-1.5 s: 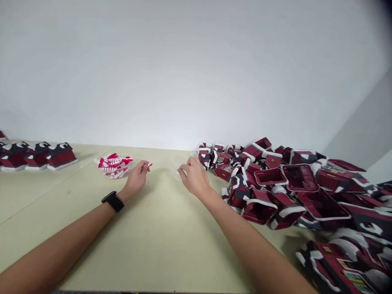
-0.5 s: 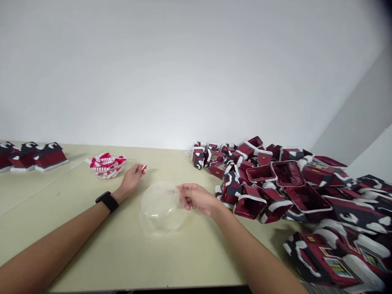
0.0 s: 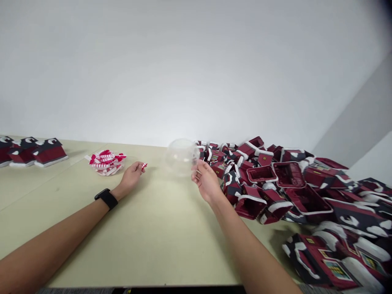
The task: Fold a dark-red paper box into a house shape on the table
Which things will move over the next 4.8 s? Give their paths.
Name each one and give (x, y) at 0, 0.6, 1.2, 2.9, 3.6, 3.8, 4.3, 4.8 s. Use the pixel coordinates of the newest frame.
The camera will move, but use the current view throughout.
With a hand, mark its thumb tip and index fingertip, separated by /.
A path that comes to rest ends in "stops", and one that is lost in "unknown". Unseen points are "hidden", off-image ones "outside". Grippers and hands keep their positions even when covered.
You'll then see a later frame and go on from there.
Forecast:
clear plastic bowl: (182, 158) (177, 162) (171, 165) (170, 171) (181, 144) (181, 144) (181, 144) (177, 148)
right hand: (196, 162)/(196, 163) (194, 175)/(195, 170) (170, 163)/(182, 151) (157, 184)/(171, 168) (182, 174)/(179, 166) (179, 177)/(176, 173) (173, 179)/(171, 172) (181, 157)/(179, 155)

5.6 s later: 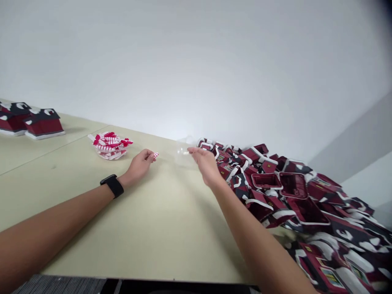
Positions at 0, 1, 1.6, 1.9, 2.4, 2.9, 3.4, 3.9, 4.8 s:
clear plastic bowl: (186, 153) (177, 161) stops
red-and-white striped awning piece: (155, 155) (157, 157) (159, 161) (173, 170) (170, 168) (188, 180) (181, 185) (183, 185) (189, 187)
dark-red house-shaped box: hidden (218, 165) (211, 183) (204, 183) (189, 185) (195, 186) (193, 185) (189, 187) (193, 185)
left hand: (157, 154)/(154, 157) (163, 159)/(159, 160) (162, 155)/(162, 152) (175, 170)/(177, 164) (175, 173)/(176, 167) (194, 180)/(190, 174) (180, 181)/(178, 187) (184, 188)/(175, 194) (194, 181)/(185, 187)
right hand: (194, 155)/(188, 151) (216, 167)/(212, 162) (216, 169)/(213, 161) (203, 181)/(206, 160) (188, 188)/(194, 162) (190, 190)/(198, 164) (188, 190)/(196, 166) (185, 192)/(193, 167) (191, 189)/(197, 165)

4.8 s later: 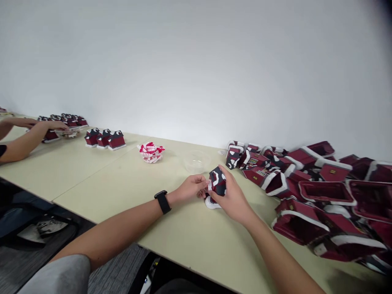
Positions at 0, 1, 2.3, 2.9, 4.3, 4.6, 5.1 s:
red-and-white striped awning piece: (209, 187) (210, 185) (212, 185) (217, 186) stops
left hand: (213, 181)/(206, 188) (211, 178)/(206, 186) (211, 181)/(203, 188) (210, 183)/(205, 182) (215, 190)/(211, 181) stops

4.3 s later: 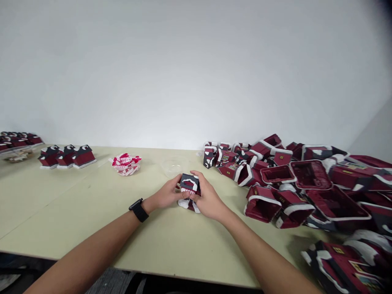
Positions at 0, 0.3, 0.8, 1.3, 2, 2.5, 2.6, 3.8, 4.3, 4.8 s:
red-and-white striped awning piece: (188, 192) (188, 192) (187, 190) (182, 181) (187, 187) (192, 191) (192, 191) (192, 191) (181, 189) (184, 196)
dark-red house-shaped box: (189, 192) (190, 192) (190, 190) (190, 184) (191, 190) (193, 190) (193, 190) (193, 190) (189, 197) (188, 195)
left hand: (192, 192)/(189, 185) (192, 192)/(190, 185) (192, 190)/(190, 183) (187, 180)/(186, 174) (185, 180)/(191, 179) (176, 173)/(180, 167) (180, 175)/(183, 169) (176, 170)/(180, 164) (192, 196)/(193, 172) (177, 171)/(182, 169)
right hand: (192, 196)/(190, 173) (192, 195)/(190, 173) (191, 192)/(191, 171) (194, 187)/(197, 166) (200, 185)/(201, 166) (214, 169)/(213, 165) (212, 169)/(212, 165) (214, 168)/(209, 170) (199, 171)/(194, 172) (215, 165)/(209, 169)

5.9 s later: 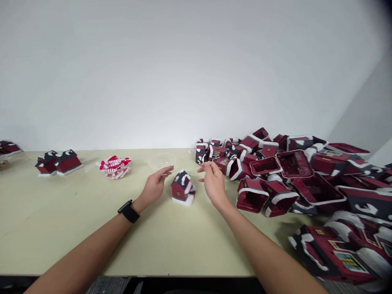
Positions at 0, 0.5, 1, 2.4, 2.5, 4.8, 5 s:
red-and-white striped awning piece: (189, 187) hidden hidden (179, 188) (179, 188) hidden hidden
dark-red house-shaped box: (183, 188) (176, 191) (188, 196) (186, 194) (186, 194) hidden hidden
left hand: (170, 175)/(174, 168) (174, 176)/(177, 171) (183, 190)/(184, 174) (188, 197)/(189, 176) (188, 197)/(188, 176) unknown
right hand: (205, 164)/(200, 167) (199, 165)/(194, 169) (201, 164)/(196, 168) (189, 172)/(185, 174) (189, 172)/(185, 174) unknown

